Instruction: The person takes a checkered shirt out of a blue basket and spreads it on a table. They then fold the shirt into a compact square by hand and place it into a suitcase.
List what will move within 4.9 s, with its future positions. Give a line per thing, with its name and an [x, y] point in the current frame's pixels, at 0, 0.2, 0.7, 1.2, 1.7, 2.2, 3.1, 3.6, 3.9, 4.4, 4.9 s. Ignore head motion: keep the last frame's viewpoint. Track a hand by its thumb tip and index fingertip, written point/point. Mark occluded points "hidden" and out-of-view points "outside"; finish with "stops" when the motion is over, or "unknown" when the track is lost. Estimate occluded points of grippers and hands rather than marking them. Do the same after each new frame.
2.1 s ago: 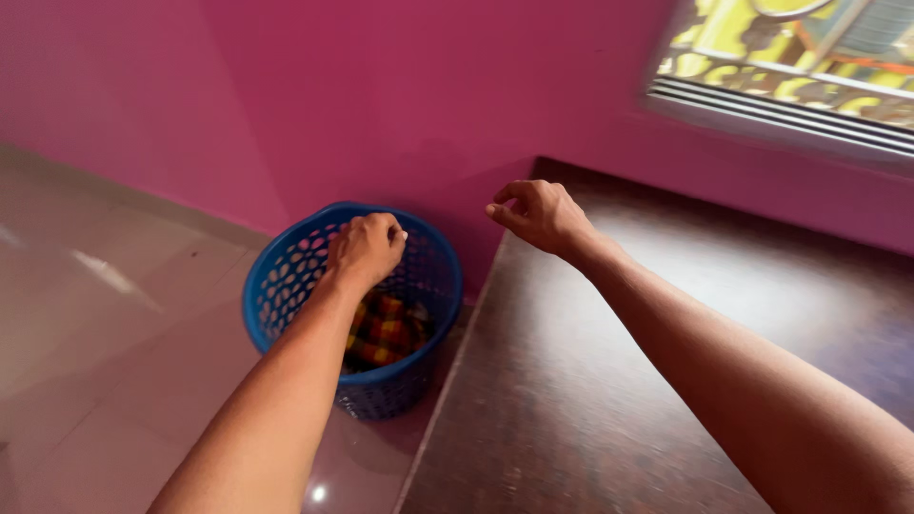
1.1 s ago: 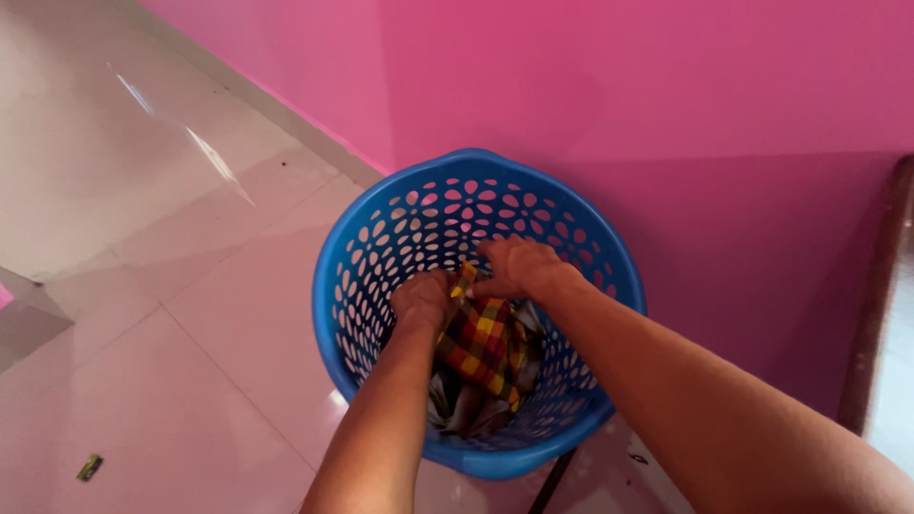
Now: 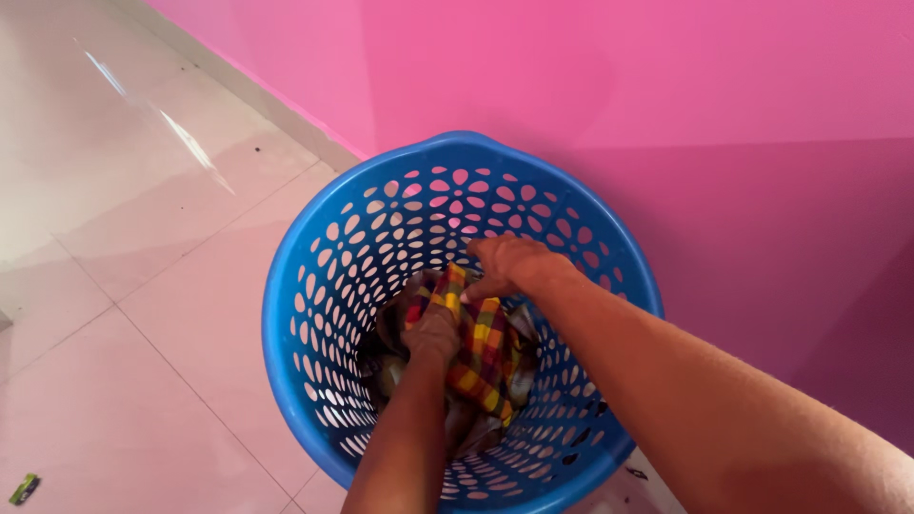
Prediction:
red, yellow and navy checkered shirt: [474, 343] [481, 342] [487, 329] [480, 307] [599, 279] [694, 283] outside outside outside outside outside
left hand: [455, 331]/[437, 313] [470, 324]/[462, 319] [466, 249]/[462, 250] [463, 160]/[460, 146] [434, 131]/[430, 113] outside outside outside outside outside outside
right hand: [466, 303]/[471, 248] [464, 302]/[472, 251] [476, 273]/[451, 224] [478, 188]/[486, 162] [557, 97]/[581, 96] outside/[720, 4] outside outside outside outside outside

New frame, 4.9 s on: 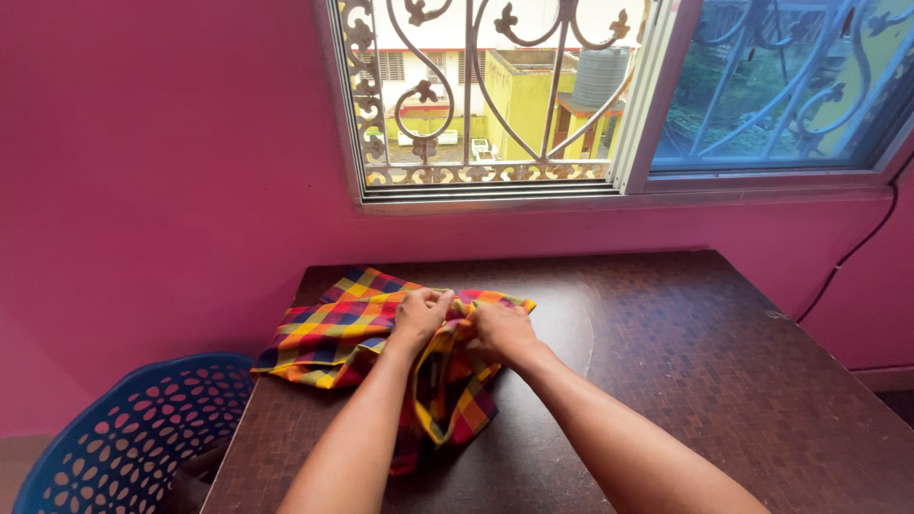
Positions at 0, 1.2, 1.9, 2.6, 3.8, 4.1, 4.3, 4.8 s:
red, yellow and navy checkered shirt: [378, 347] [497, 313] [481, 321] [521, 317] [571, 352] [556, 349] [538, 348] [498, 324]
left hand: [451, 293]/[442, 300] [482, 225]/[483, 231] [445, 290]/[436, 267] [495, 183]/[485, 214] [636, 264]/[620, 287] [599, 269]/[602, 261] [571, 253]/[585, 242] [516, 266]/[517, 223]
right hand: [466, 348]/[473, 337] [561, 230]/[579, 221] [548, 253]/[565, 258] [590, 215]/[601, 230] [646, 245]/[623, 270] [618, 269]/[595, 255] [593, 260]/[603, 237] [559, 244]/[566, 238]

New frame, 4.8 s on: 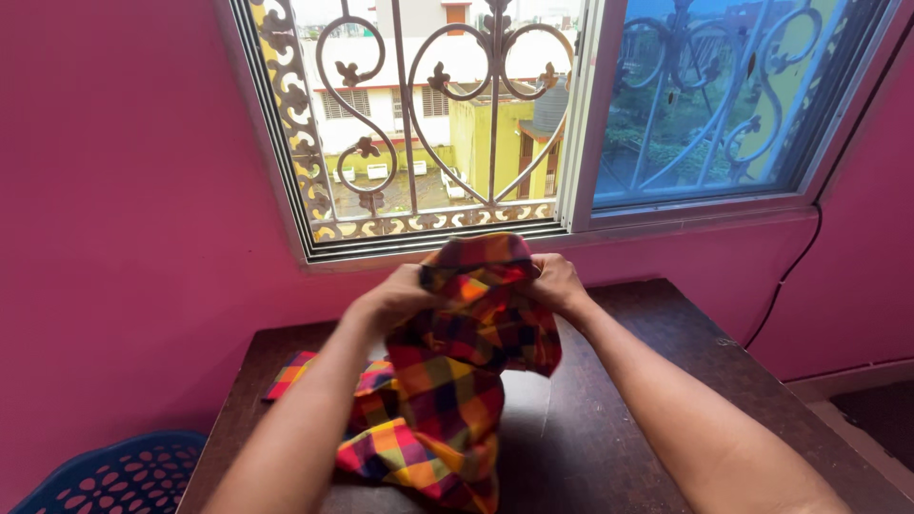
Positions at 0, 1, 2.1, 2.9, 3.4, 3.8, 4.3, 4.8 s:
red, yellow and navy checkered shirt: [450, 364] [449, 311] [465, 312] [478, 316] [441, 299] [458, 323] [468, 354] [471, 373]
left hand: [459, 306]/[463, 263] [352, 256]/[368, 253] [294, 231]/[298, 225] [328, 241]/[347, 244] [284, 202]/[268, 196] [290, 246]/[277, 232] [297, 299]/[302, 288] [347, 334]/[341, 321]
right hand: [510, 281]/[518, 274] [565, 226]/[561, 228] [638, 198]/[623, 203] [668, 235]/[680, 233] [675, 180]/[668, 174] [704, 214]/[705, 204] [664, 279]/[654, 263] [610, 327]/[627, 302]

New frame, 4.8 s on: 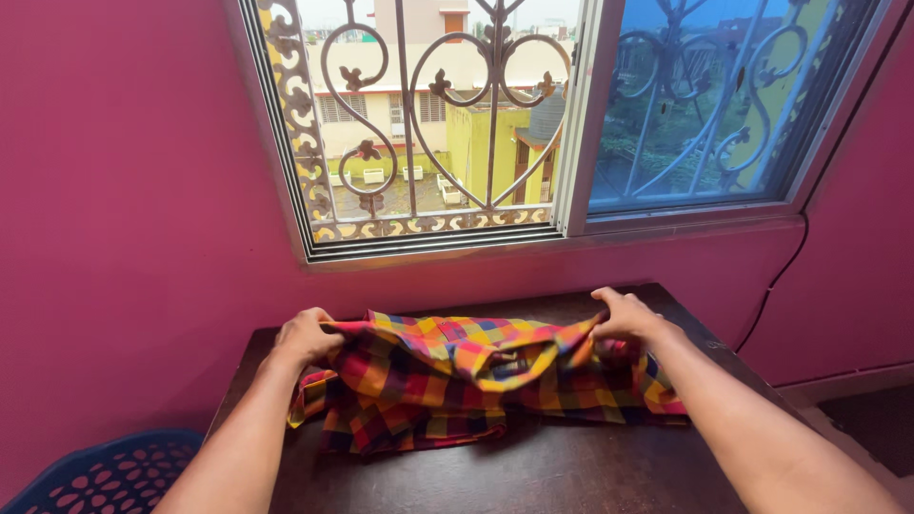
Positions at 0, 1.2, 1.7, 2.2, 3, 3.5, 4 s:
red, yellow and navy checkered shirt: [464, 374] [471, 373] [474, 379] [479, 384] [485, 386] [482, 399] [465, 404]
left hand: [338, 340]/[331, 327] [440, 369]/[428, 371] [424, 404]/[428, 393] [415, 404]/[410, 386] [434, 414]/[429, 377] [407, 444]/[400, 383] [411, 447]/[386, 381]
right hand: [595, 323]/[609, 299] [551, 294]/[571, 282] [529, 361]/[531, 350] [542, 355]/[540, 346] [542, 359]/[553, 347] [549, 352]/[572, 338] [544, 374]/[559, 348]

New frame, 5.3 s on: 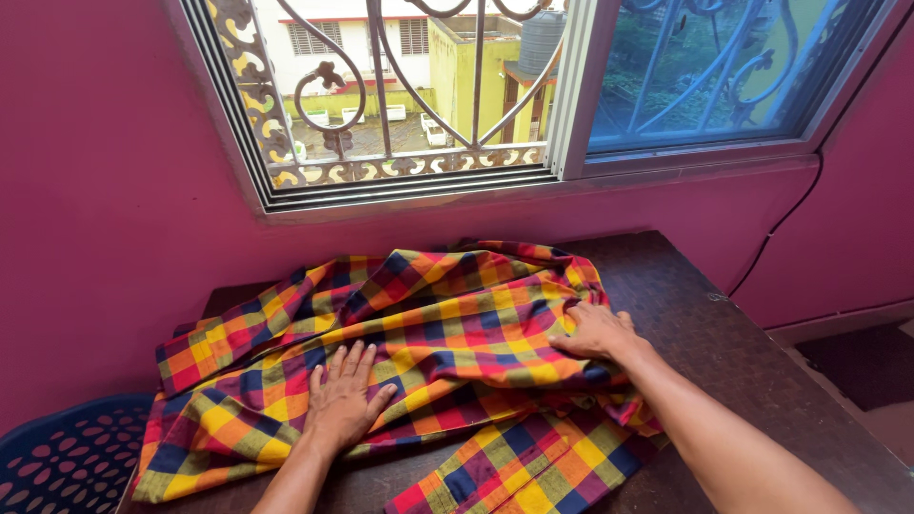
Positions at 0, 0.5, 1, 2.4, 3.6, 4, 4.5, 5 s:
red, yellow and navy checkered shirt: [436, 368] [432, 370] [430, 371] [448, 367] [490, 365] [490, 372] [486, 372] [476, 390]
left hand: [392, 388]/[369, 345] [395, 389]/[371, 344] [402, 380]/[403, 345] [449, 374]/[439, 331] [498, 380]/[470, 329] [447, 367]/[418, 329] [455, 378]/[420, 334] [439, 378]/[407, 336]
right hand: [551, 335]/[572, 310] [543, 339]/[566, 314] [522, 332]/[541, 325] [599, 330]/[606, 325] [572, 338]/[591, 303] [550, 352]/[561, 318] [560, 335]/[581, 336] [518, 359]/[528, 323]

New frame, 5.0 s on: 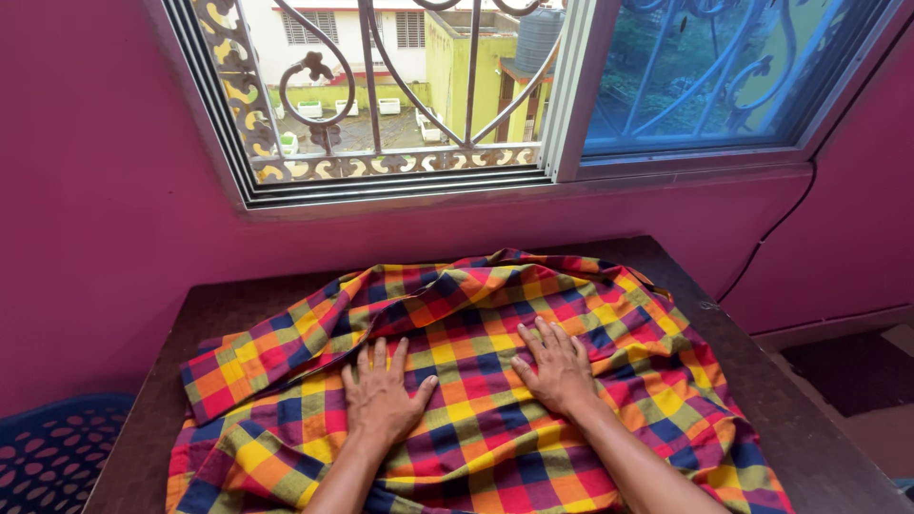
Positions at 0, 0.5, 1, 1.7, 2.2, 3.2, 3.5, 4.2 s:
red, yellow and navy checkered shirt: [471, 393] [450, 390] [443, 378] [438, 389] [431, 389] [419, 382] [415, 381] [425, 384]
left hand: [434, 380]/[400, 337] [413, 383]/[380, 342] [379, 350]/[352, 316] [351, 355]/[326, 360] [361, 365]/[310, 343] [324, 352]/[292, 320] [320, 352]/[284, 320] [317, 361]/[267, 328]
right hand: [514, 361]/[524, 324] [488, 348]/[503, 322] [473, 344]/[488, 332] [543, 317]/[560, 312] [510, 308]/[522, 294] [458, 325]/[476, 292] [454, 322]/[475, 285] [505, 320]/[519, 287]

